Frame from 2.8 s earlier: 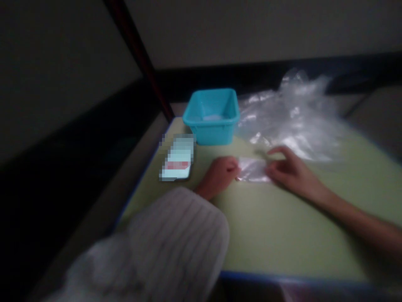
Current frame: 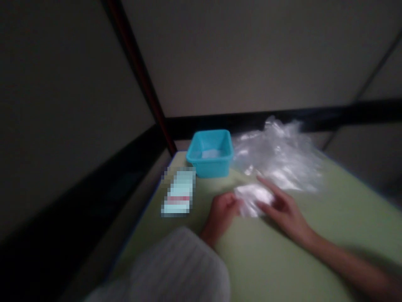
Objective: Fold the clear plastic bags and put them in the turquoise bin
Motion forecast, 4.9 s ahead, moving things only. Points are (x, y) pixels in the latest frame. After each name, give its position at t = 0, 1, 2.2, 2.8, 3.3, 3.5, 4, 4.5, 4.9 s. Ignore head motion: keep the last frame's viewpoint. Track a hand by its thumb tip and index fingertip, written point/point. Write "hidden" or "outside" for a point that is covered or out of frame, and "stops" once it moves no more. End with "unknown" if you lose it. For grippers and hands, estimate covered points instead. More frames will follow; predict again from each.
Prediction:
turquoise plastic bin: (210, 153) (210, 153) (254, 167) (262, 183) (266, 188) (266, 191) (263, 193) stops
small folded clear plastic bag: (252, 200) (245, 204) (270, 157) (260, 167) (261, 170) (261, 171) (260, 185) (256, 183) (255, 184)
left hand: (247, 201)/(243, 207) (204, 171)/(208, 166) (213, 175)/(219, 169) (220, 184)/(222, 186) (222, 186)/(228, 182) (222, 186)/(228, 182) (223, 187)/(229, 185) stops
right hand: (257, 202)/(255, 180) (251, 200)/(245, 194) (275, 146)/(269, 144) (268, 165)/(259, 152) (267, 164)/(263, 162) (269, 165)/(265, 168) (275, 187)/(255, 192) (259, 185)/(252, 188) (264, 192)/(249, 198)

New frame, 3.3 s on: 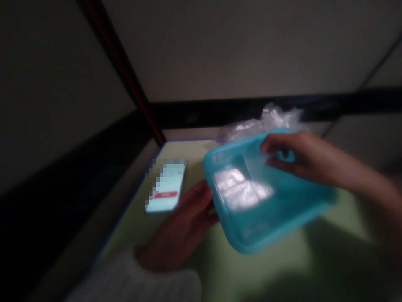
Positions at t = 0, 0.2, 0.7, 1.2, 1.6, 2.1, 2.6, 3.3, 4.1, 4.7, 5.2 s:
turquoise plastic bin: (267, 190) (268, 192) (265, 195) (264, 195) (263, 196) (264, 194) (232, 153) (211, 147) (198, 144) stops
small folded clear plastic bag: (261, 166) (261, 167) (258, 182) (253, 178) (251, 180) (252, 180) (239, 158) (217, 148) (204, 145) stops
left hand: (216, 187)/(223, 181) (216, 187)/(223, 181) (217, 188)/(224, 185) (218, 188)/(226, 183) (219, 188)/(226, 186) (217, 186)/(223, 184) (197, 172)/(202, 164) (201, 165)/(199, 166) (197, 160)/(195, 162) (199, 161)/(197, 159) (206, 171)/(208, 167)
right hand: (269, 160)/(264, 157) (270, 162)/(266, 164) (274, 184)/(252, 190) (256, 181)/(248, 184) (261, 189)/(244, 194) (264, 180)/(254, 185) (312, 158)/(302, 161) (278, 181)/(283, 186) (282, 185)/(284, 190) (284, 182)/(286, 186) (285, 184)/(282, 188)

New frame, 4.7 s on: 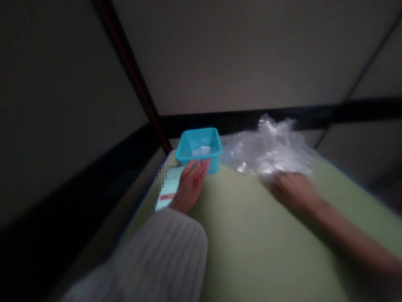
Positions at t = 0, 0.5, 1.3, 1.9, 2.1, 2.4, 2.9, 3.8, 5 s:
clear plastic bag: hidden hidden hidden (247, 213) (242, 213) (238, 219) (241, 220) (246, 201) (239, 232)
crumpled clear plastic bag: hidden hidden hidden (264, 205) (262, 201) (292, 140) (260, 159) stops
left hand: (200, 164)/(198, 163) (206, 173)/(207, 169) (213, 180)/(221, 179) (225, 198)/(220, 183) (225, 193)/(221, 188) (225, 190)/(216, 199) (225, 189)/(216, 201) (229, 202)/(221, 202) (230, 211)/(229, 202)

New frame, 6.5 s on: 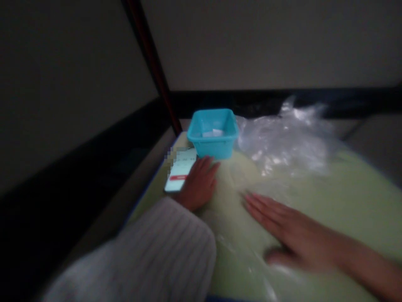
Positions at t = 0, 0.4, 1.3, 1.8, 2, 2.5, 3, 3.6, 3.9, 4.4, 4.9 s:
clear plastic bag: (254, 226) (265, 235) (266, 236) (265, 241) (264, 241) (264, 241) (265, 237) stops
left hand: (215, 178)/(220, 166) (245, 218)/(253, 195) (234, 191)/(234, 183) (246, 199)/(244, 200) (249, 202)/(244, 198) (249, 207)/(253, 188) (229, 180)/(235, 177) (240, 203)/(235, 177) (238, 186)/(234, 177) (243, 200)/(241, 176) (239, 197)/(239, 174)
right hand: (269, 262)/(248, 209) (290, 270)/(253, 222) (264, 227)/(247, 212) (264, 235)/(246, 230) (264, 235)/(247, 230) (263, 235)/(246, 230) (265, 234)/(246, 216) (269, 222)/(255, 186) (263, 218)/(251, 188) (263, 218)/(256, 181) (271, 217)/(265, 182)

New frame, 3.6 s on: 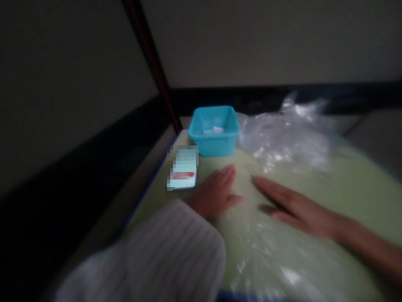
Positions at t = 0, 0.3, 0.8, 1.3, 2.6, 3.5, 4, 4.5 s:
clear plastic bag: (267, 231) (268, 231) (267, 232) (266, 232) (270, 228) (265, 224) stops
left hand: (242, 200)/(237, 174) (240, 183)/(236, 175) (245, 197)/(243, 173) (241, 194)/(241, 171) (244, 185)/(246, 174) (236, 176)/(238, 169) (239, 177)/(240, 165) (244, 183)/(248, 170)
right hand: (271, 218)/(257, 183) (265, 214)/(252, 185) (265, 215)/(258, 178) (273, 214)/(267, 179) (276, 197)/(266, 176) (264, 199)/(257, 179) (265, 203)/(253, 187) (265, 198)/(258, 183)

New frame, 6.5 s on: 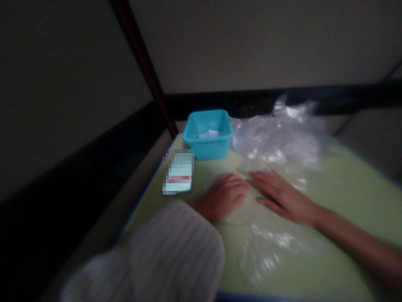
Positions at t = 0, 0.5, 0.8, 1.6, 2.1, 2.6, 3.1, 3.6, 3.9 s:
clear plastic bag: (261, 221) (262, 223) (263, 223) (261, 216) (263, 214) (261, 212) (259, 207) (252, 209) (251, 209)
left hand: (245, 195)/(249, 195) (226, 176)/(230, 171) (234, 180)/(238, 173) (246, 206)/(243, 178) (245, 205)/(245, 175) (237, 201)/(237, 172) (241, 219)/(248, 185) (198, 216)/(209, 184) (154, 227)/(164, 202)
right hand: (259, 202)/(247, 182) (262, 218)/(245, 195) (265, 215)/(250, 182) (272, 184)/(266, 165) (270, 197)/(260, 169) (275, 216)/(262, 178) (273, 208)/(262, 175) (274, 207)/(263, 177) (274, 204)/(261, 178)

